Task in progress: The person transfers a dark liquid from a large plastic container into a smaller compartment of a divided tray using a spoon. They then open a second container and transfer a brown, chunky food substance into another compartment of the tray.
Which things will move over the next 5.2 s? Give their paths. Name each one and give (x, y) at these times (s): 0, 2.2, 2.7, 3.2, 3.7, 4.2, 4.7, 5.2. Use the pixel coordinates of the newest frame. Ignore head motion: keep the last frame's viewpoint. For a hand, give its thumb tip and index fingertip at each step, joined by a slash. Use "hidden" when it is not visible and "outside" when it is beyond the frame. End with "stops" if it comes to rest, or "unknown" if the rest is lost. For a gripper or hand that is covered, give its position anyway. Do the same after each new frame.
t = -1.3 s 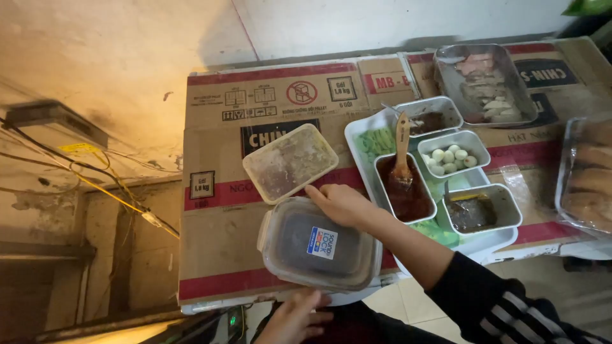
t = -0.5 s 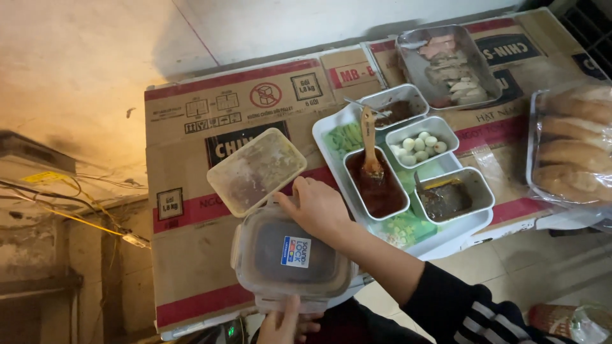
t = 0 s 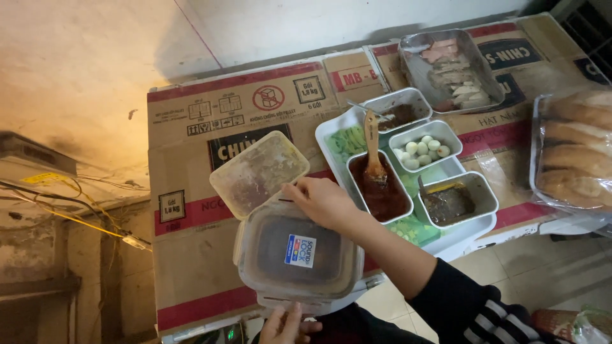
clear snap-lock lid with sticker: (297, 252) (255, 107) (265, 110) stops
large translucent plastic sauce container: (298, 257) (298, 257) (298, 257) (283, 255) (272, 254) (280, 255) (269, 256) (282, 261)
metal spoon: (427, 194) (427, 194) (427, 194) (427, 194) (426, 188) (461, 201) (471, 198) (489, 192)
left hand: (298, 302)/(305, 307) (255, 113)/(256, 119) (211, 155)/(214, 140) unknown

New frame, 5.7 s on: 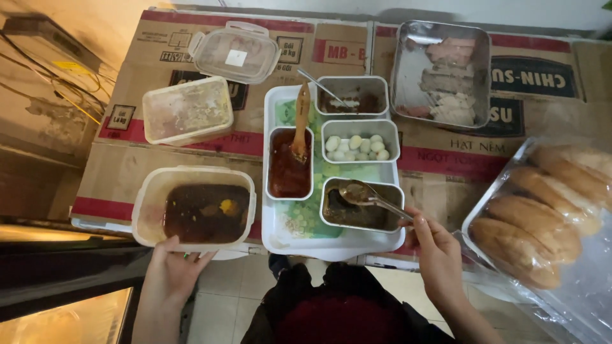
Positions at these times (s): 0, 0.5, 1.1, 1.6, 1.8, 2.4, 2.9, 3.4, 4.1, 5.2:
large translucent plastic sauce container: (195, 207) (203, 216) (272, 209) (290, 205) (293, 204) (273, 188) (275, 179) (296, 176) (319, 169) (317, 169)
metal spoon: (375, 200) (379, 209) (358, 201) (345, 229) (351, 227) (396, 200) (389, 203) (421, 204) (389, 178) (391, 174)
left hand: (180, 240)/(181, 217) (182, 260)/(185, 228) (256, 257)/(235, 223) (281, 249)/(246, 221) (285, 245)/(254, 220) (271, 225)/(236, 204) (273, 214)/(238, 192) (295, 216)/(257, 182) (319, 211)/(282, 175) (326, 218)/(278, 161)
right hand: (420, 218)/(404, 210) (415, 237)/(402, 227) (419, 232)/(402, 217) (386, 221)/(366, 225) (396, 218)/(375, 222) (453, 204)/(431, 202) (434, 234)/(420, 224) (485, 223)/(466, 216) (437, 207)/(423, 191) (437, 205)/(426, 185)

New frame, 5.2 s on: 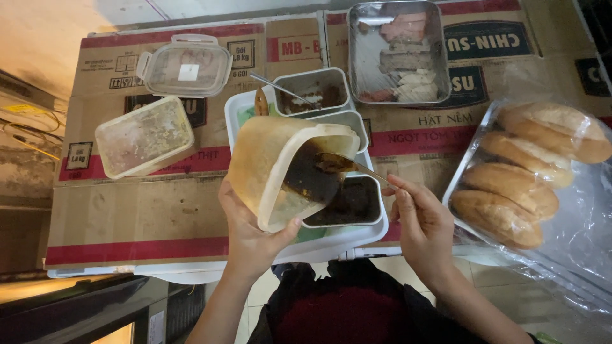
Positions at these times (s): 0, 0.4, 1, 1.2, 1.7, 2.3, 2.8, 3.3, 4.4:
large translucent plastic sauce container: (289, 172) (294, 172) (305, 176) (306, 177) (309, 186) (302, 195) (291, 196) hidden (285, 203)
metal spoon: (356, 168) (361, 166) (364, 177) (366, 181) (352, 199) (340, 210) (344, 209) hidden (326, 220)
left hand: (297, 225)/(238, 177) (298, 226)/(236, 171) (307, 231)/(254, 169) (308, 232)/(253, 168) (310, 240)/(264, 180) (301, 249)/(250, 191) (271, 204)/(270, 165) unknown
right hand: (403, 193)/(390, 175) (400, 198)/(390, 178) (380, 203)/(373, 181) (378, 203)/(372, 182) (365, 221)/(357, 201) (351, 235)/(343, 215) (354, 229)/(346, 210) (360, 229)/(352, 213) (335, 251)/(324, 226)

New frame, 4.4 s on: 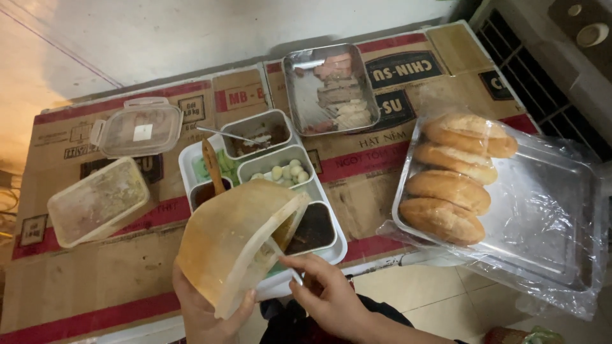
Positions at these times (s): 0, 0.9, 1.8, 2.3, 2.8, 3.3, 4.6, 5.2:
large translucent plastic sauce container: (241, 244) (251, 227) (237, 213) (243, 214) (248, 224) (244, 225) (253, 229) (224, 216)
metal spoon: (280, 253) (299, 237) (313, 237) (321, 231) (308, 234) (317, 242) (310, 237) (326, 242)
left hand: (255, 295)/(188, 252) (259, 280)/(199, 237) (247, 266)/(190, 219) (247, 267)/(195, 219) (252, 277)/(203, 224) (250, 278)/(199, 228) (260, 286)/(206, 233) (237, 268)/(171, 226)
right hand: (292, 281)/(279, 259) (307, 249)/(303, 244) (332, 262)/(326, 260) (344, 259)/(333, 248) (316, 248)/(306, 243) (334, 265)/(326, 255) (315, 251)/(305, 244) (352, 270)/(342, 263)

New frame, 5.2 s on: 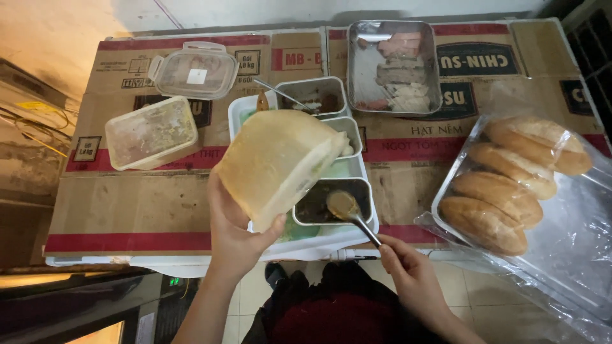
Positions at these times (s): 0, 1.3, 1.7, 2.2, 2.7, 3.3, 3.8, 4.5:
large translucent plastic sauce container: (280, 165) (197, 198) (157, 237) (150, 240) (116, 233) (68, 227) (94, 232) (109, 218)
metal spoon: (357, 219) (267, 215) (194, 244) (197, 243) (161, 238) (161, 238) (124, 240) (352, 210)
left hand: (284, 217)/(229, 163) (193, 244)/(188, 215) (154, 282)/(147, 253) (141, 278)/(142, 259) (105, 270)/(107, 254) (54, 256)/(60, 242) (81, 266)/(82, 252) (85, 246)/(98, 236)
right hand: (383, 250)/(372, 241) (300, 232)/(281, 222) (227, 255)/(186, 252) (195, 279)/(171, 281) (214, 287)/(204, 287) (147, 286)/(140, 276) (122, 257)/(125, 252) (366, 247)/(362, 242)

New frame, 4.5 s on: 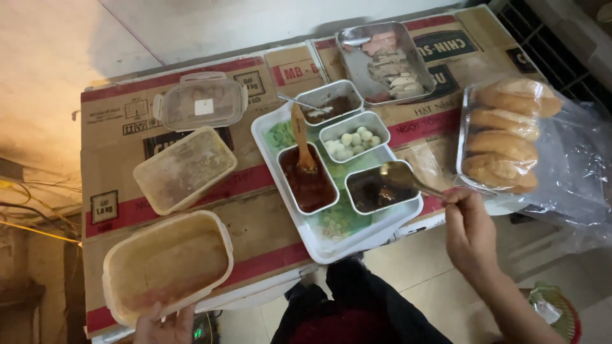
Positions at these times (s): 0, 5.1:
right hand: (452, 208)/(447, 205) (300, 115)/(296, 104)

